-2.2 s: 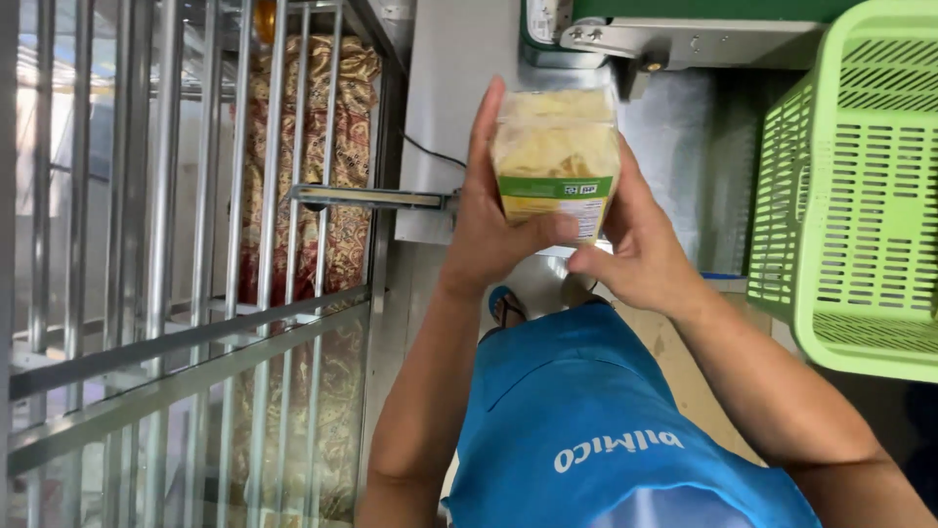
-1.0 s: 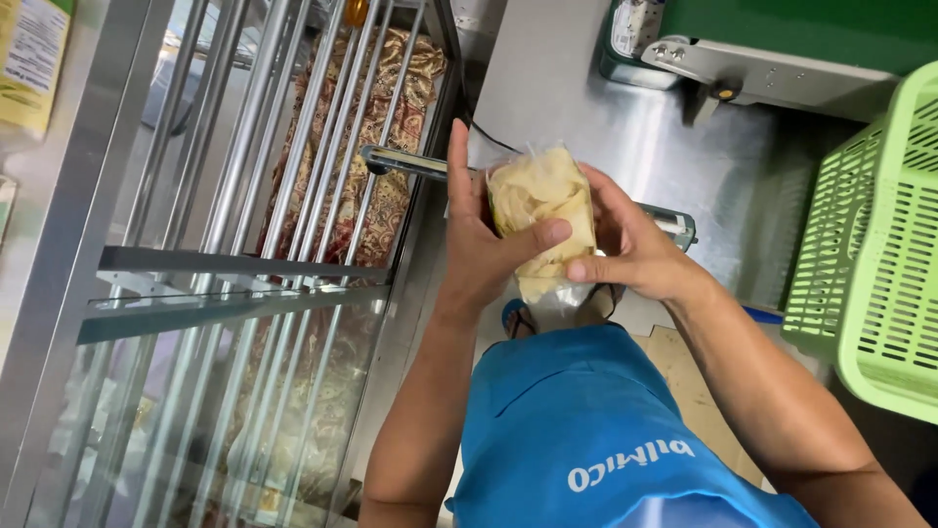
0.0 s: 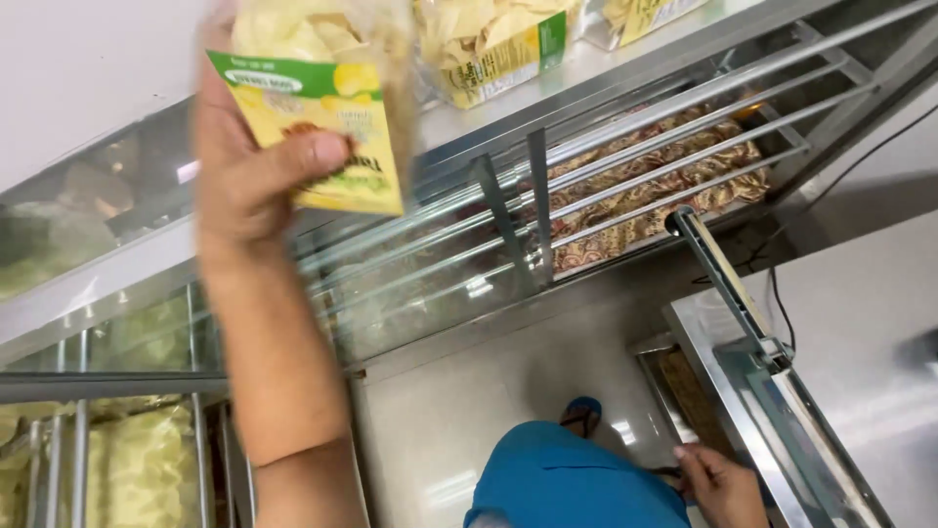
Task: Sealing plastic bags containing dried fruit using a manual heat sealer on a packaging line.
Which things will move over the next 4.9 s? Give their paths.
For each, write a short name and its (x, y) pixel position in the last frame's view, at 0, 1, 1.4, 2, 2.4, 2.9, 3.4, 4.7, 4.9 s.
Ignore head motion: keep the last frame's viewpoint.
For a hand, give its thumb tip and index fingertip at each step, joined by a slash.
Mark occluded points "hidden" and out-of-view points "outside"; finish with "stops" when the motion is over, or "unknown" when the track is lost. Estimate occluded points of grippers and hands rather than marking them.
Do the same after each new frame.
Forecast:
labeled clear bag of yellow chips: (315, 95) (300, 134) hidden hidden hidden hidden hidden hidden hidden
left hand: (356, 162)/(297, 21) (643, 343)/(641, 338) (822, 515)/(811, 514) outside outside outside outside outside outside
right hand: (677, 456)/(679, 455) outside/(692, 509) outside outside outside outside outside outside outside

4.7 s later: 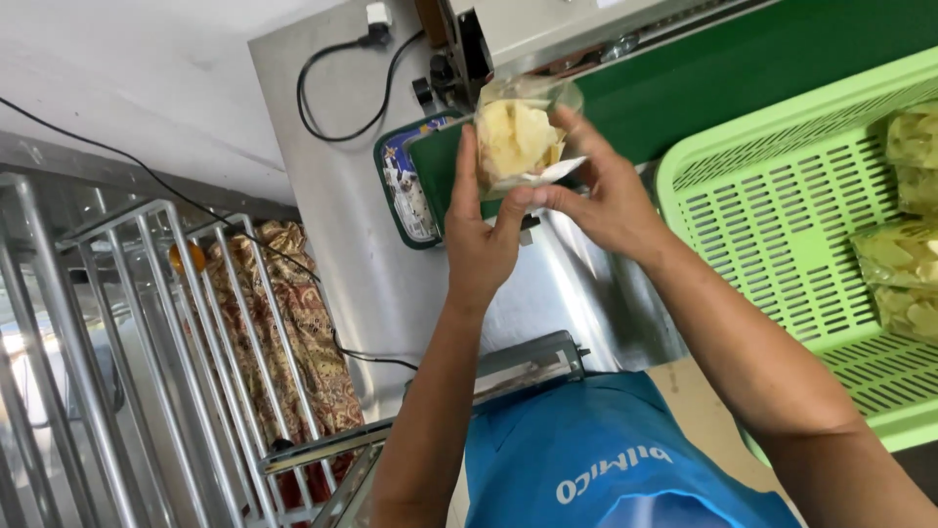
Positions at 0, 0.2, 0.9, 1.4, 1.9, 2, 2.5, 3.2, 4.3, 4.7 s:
labeled clear bag of yellow chips: (522, 136) (518, 141) (510, 124) (518, 130) (514, 142) (510, 138) (542, 196) (523, 207) (510, 211) (508, 210)
left hand: (525, 189)/(459, 132) (523, 185)/(479, 137) (516, 171)/(478, 141) (507, 144)/(500, 139) (509, 151)/(498, 149) (512, 154)/(501, 155) (542, 199)/(527, 199) (509, 196)/(503, 188) (479, 181)/(480, 184) (470, 183)/(477, 184)
right hand: (531, 196)/(561, 109) (541, 184)/(554, 123) (545, 152)/(547, 131) (530, 140)/(549, 133) (529, 145)/(539, 128) (528, 151)/(534, 137) (549, 194)/(559, 186) (548, 203)/(552, 158) (524, 193)/(526, 173) (521, 182)/(521, 164)

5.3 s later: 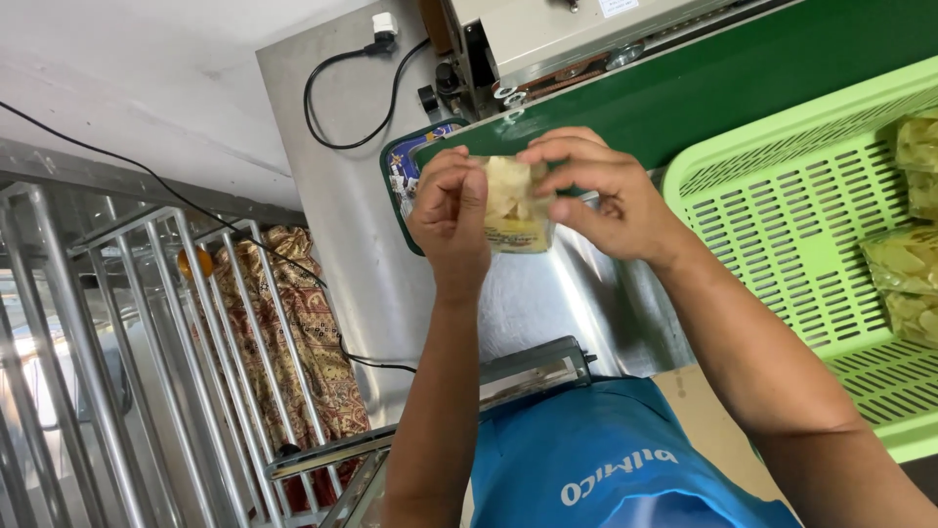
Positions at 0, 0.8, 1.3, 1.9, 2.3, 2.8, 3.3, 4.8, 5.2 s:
labeled clear bag of yellow chips: (511, 202) (547, 194) (555, 212) (538, 160) (546, 183) (552, 183) (547, 179) (532, 193) (537, 197)
left hand: (485, 175)/(484, 180) (524, 180)/(497, 153) (507, 193)/(435, 135) (530, 159)/(517, 129) (523, 160)/(516, 140) (529, 159)/(488, 147) (538, 168)/(526, 173) (502, 167)/(509, 171) (521, 179)/(522, 179)
right hand: (538, 217)/(534, 192) (569, 194)/(575, 185) (572, 181)/(575, 178) (565, 176)/(573, 163) (562, 172)/(566, 167) (571, 161)/(577, 158) (567, 155)/(571, 151) (549, 186)/(553, 168) (539, 185)/(548, 183)

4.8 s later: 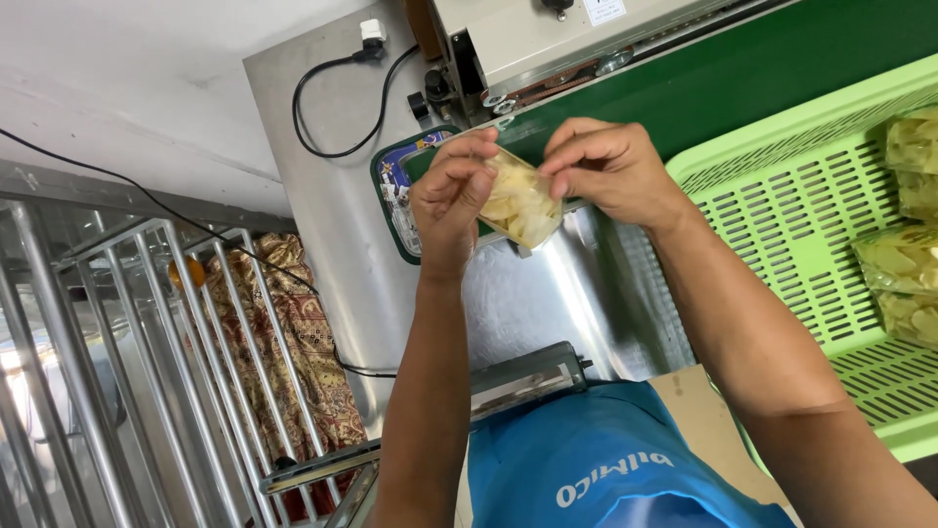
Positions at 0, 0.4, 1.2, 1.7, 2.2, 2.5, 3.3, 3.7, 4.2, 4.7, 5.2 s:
labeled clear bag of yellow chips: (519, 198) (524, 202) (529, 193) (533, 188) (531, 182) (536, 181) (536, 184) (537, 178) (528, 181) (509, 186) (510, 192)
left hand: (488, 174)/(495, 176) (507, 185)/(508, 185) (502, 172)/(507, 167) (502, 161)/(507, 166) (511, 175)/(504, 158) (505, 167)/(497, 139) (520, 157)/(479, 123) (508, 155)/(492, 170) (509, 153)/(503, 151) (478, 151)/(478, 152) (474, 150)/(477, 153)
right hand: (536, 191)/(539, 172) (526, 190)/(535, 188) (548, 163)/(548, 155) (553, 144)/(552, 152) (553, 189)/(553, 173) (556, 181)/(560, 172) (547, 168)/(553, 157) (549, 145)/(555, 139) (572, 145)/(569, 115) (538, 155)/(532, 138) (522, 153)/(530, 152)

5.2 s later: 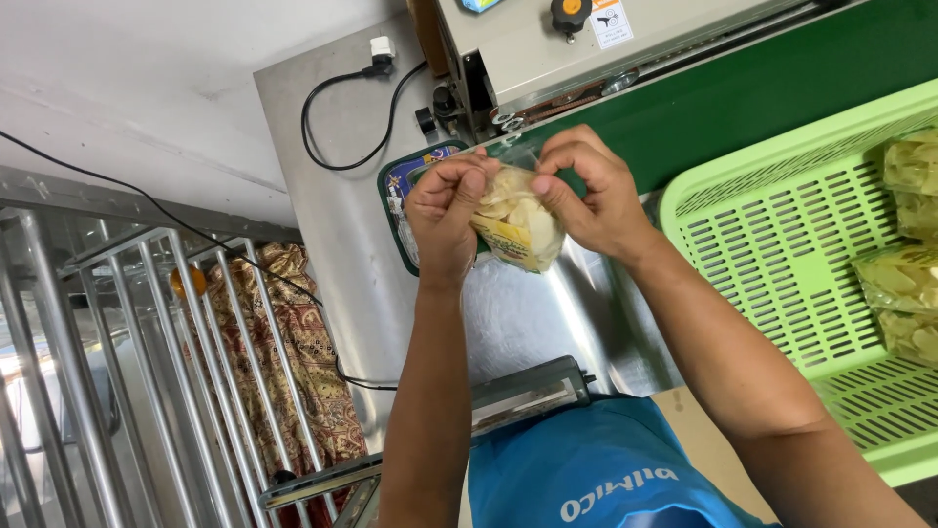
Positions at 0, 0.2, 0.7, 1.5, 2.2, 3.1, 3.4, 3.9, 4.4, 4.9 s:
labeled clear bag of yellow chips: (517, 214) (522, 212) (527, 207) (529, 209) (541, 200) (558, 204) (525, 179) (554, 200) (535, 198) (530, 188)
left hand: (482, 173)/(484, 175) (489, 170)/(494, 173) (494, 166)/(495, 170) (537, 187)/(523, 172) (553, 200)/(525, 186) (531, 207)/(512, 148) (530, 233)/(491, 149) (556, 267)/(504, 169) (579, 256)/(483, 173) (568, 246)/(462, 181)
right hand: (530, 177)/(537, 175) (546, 158)/(555, 168) (540, 160)/(557, 165) (542, 187)/(542, 170) (556, 176)/(565, 149) (555, 256)/(582, 158) (570, 218)/(591, 138) (553, 267)/(571, 143) (538, 260)/(559, 153) (535, 251)/(564, 153)

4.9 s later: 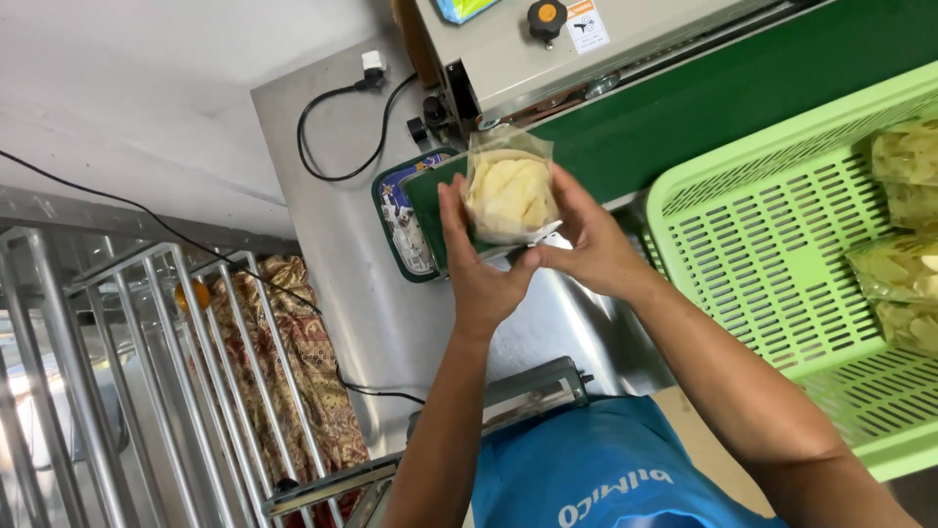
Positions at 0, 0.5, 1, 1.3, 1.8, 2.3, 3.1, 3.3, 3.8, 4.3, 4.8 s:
labeled clear bag of yellow chips: (511, 188) (504, 182) (507, 188) (500, 195) (500, 202) (501, 200) (503, 208) (503, 209) (508, 215) (516, 219) (520, 217)
left hand: (550, 243)/(444, 183) (515, 221)/(483, 196) (512, 217)/(499, 204) (506, 235)/(493, 228) (514, 244)/(489, 234) (518, 242)/(494, 244) (514, 244)/(504, 239) (515, 248)/(499, 239) (517, 253)/(507, 245) (519, 241)/(502, 230) (530, 225)/(520, 214)
right hand: (520, 249)/(545, 152) (543, 203)/(537, 184) (526, 207)/(526, 193) (533, 215)/(531, 206) (530, 220)/(529, 215) (531, 222)/(533, 212) (531, 223)/(527, 217) (533, 230)/(529, 222) (535, 236)/(534, 230) (530, 224)/(529, 209) (532, 221)/(529, 207)

